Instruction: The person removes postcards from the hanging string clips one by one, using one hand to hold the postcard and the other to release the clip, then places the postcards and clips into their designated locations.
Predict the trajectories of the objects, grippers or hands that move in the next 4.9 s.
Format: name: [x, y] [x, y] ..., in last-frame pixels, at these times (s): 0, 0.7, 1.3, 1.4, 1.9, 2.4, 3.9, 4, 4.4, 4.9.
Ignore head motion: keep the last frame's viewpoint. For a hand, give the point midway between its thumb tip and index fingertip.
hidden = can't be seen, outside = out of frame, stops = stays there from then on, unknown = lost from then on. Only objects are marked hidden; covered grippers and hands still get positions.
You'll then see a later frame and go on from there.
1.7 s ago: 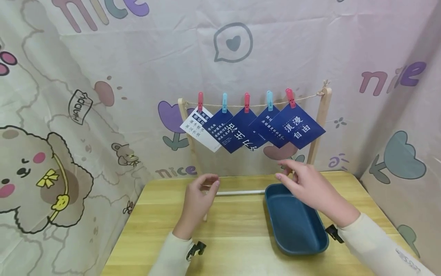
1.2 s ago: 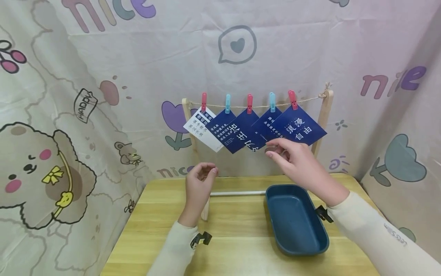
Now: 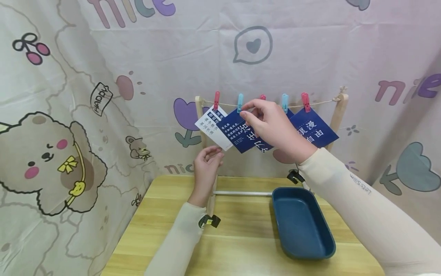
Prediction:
white postcard with blue text: [217, 128] [217, 128] [215, 129] [215, 129] [215, 130] [215, 130] [213, 129] [212, 130] [212, 133] [212, 139]
red clothespin: [216, 100] [216, 100] [216, 102] [216, 102] [216, 103] [216, 102] [218, 95] [219, 97] [225, 103] [237, 110]
right hand: [237, 111] [219, 91] [213, 87] [212, 89] [212, 90] [211, 90] [215, 82] [216, 83] [221, 91] [233, 100]

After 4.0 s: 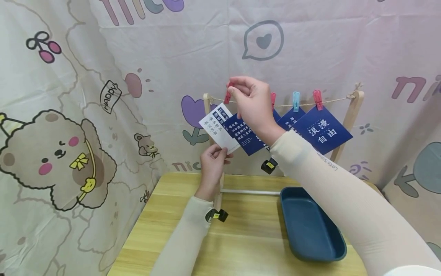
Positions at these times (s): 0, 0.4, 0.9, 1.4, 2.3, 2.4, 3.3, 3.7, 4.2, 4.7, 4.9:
white postcard with blue text: [220, 128] [220, 131] [219, 137] [218, 142] [224, 160] [226, 162] [233, 180] [234, 185] [235, 193] [236, 200] [236, 202]
red clothespin: [228, 94] [234, 101] [246, 108] [254, 117] [271, 137] [273, 139] [282, 158] [286, 167] [289, 179] [291, 188] [291, 191]
left hand: [223, 147] [220, 151] [218, 156] [216, 161] [217, 178] [218, 181] [222, 197] [222, 202] [223, 208] [223, 216] [223, 217]
right hand: [225, 80] [231, 88] [243, 97] [251, 108] [270, 128] [272, 130] [281, 150] [285, 159] [287, 173] [288, 182] [287, 185]

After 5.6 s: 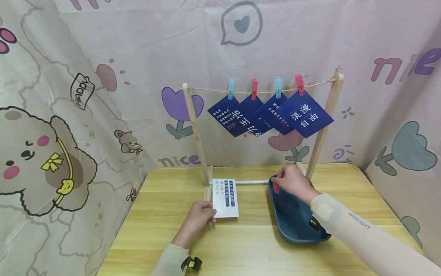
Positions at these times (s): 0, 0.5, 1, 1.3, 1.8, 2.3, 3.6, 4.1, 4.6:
red clothespin: [276, 186] [276, 192] [275, 194] [275, 195] [275, 197] [276, 198] hidden hidden [278, 198]
right hand: [272, 183] [272, 190] [273, 192] [273, 192] [272, 193] [271, 194] [271, 195] [271, 194] [274, 190]

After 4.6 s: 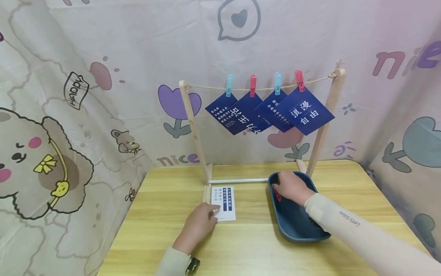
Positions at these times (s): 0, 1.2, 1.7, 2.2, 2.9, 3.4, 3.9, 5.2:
left hand: [213, 216] [218, 143] [220, 129] [224, 128] [228, 133] stops
right hand: [274, 189] [255, 142] [247, 118] [238, 97] [228, 81] [226, 74] [223, 73] [225, 71]

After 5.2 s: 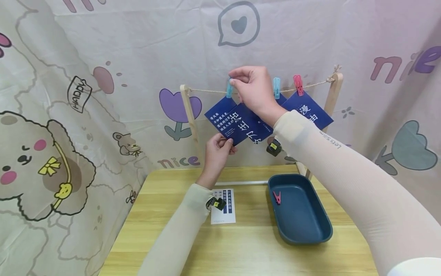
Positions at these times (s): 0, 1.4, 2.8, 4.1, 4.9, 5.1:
navy postcard with small white text: [229, 121] [218, 130] [225, 158] [226, 184] [225, 198] [225, 200]
light blue clothespin: [230, 88] [238, 90] [262, 137] [274, 167] [283, 186] [284, 189]
left hand: [228, 137] [216, 146] [216, 172] [214, 197] [211, 209] [211, 211]
right hand: [225, 75] [236, 79] [261, 127] [273, 161] [280, 180] [281, 184]

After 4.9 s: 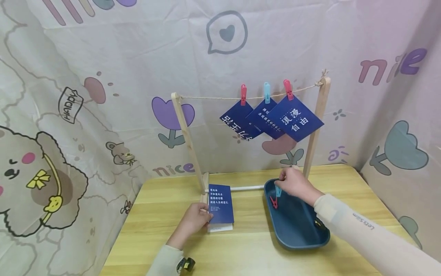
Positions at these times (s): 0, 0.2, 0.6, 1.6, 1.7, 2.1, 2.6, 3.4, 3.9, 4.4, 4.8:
navy postcard with small white text: [220, 204] [220, 206] [221, 209] [222, 212] [222, 212] [222, 213] [220, 213] stops
light blue clothespin: [278, 189] [280, 193] [282, 200] [282, 205] stops
left hand: [207, 216] [207, 218] [208, 220] [207, 226] [205, 226] [207, 227] [204, 228] [204, 229] [205, 228] [205, 228] [206, 219]
right hand: [275, 184] [276, 188] [278, 196] [277, 201] [277, 201] [275, 202] [276, 202] [276, 202] [276, 202] [276, 200] [275, 193]

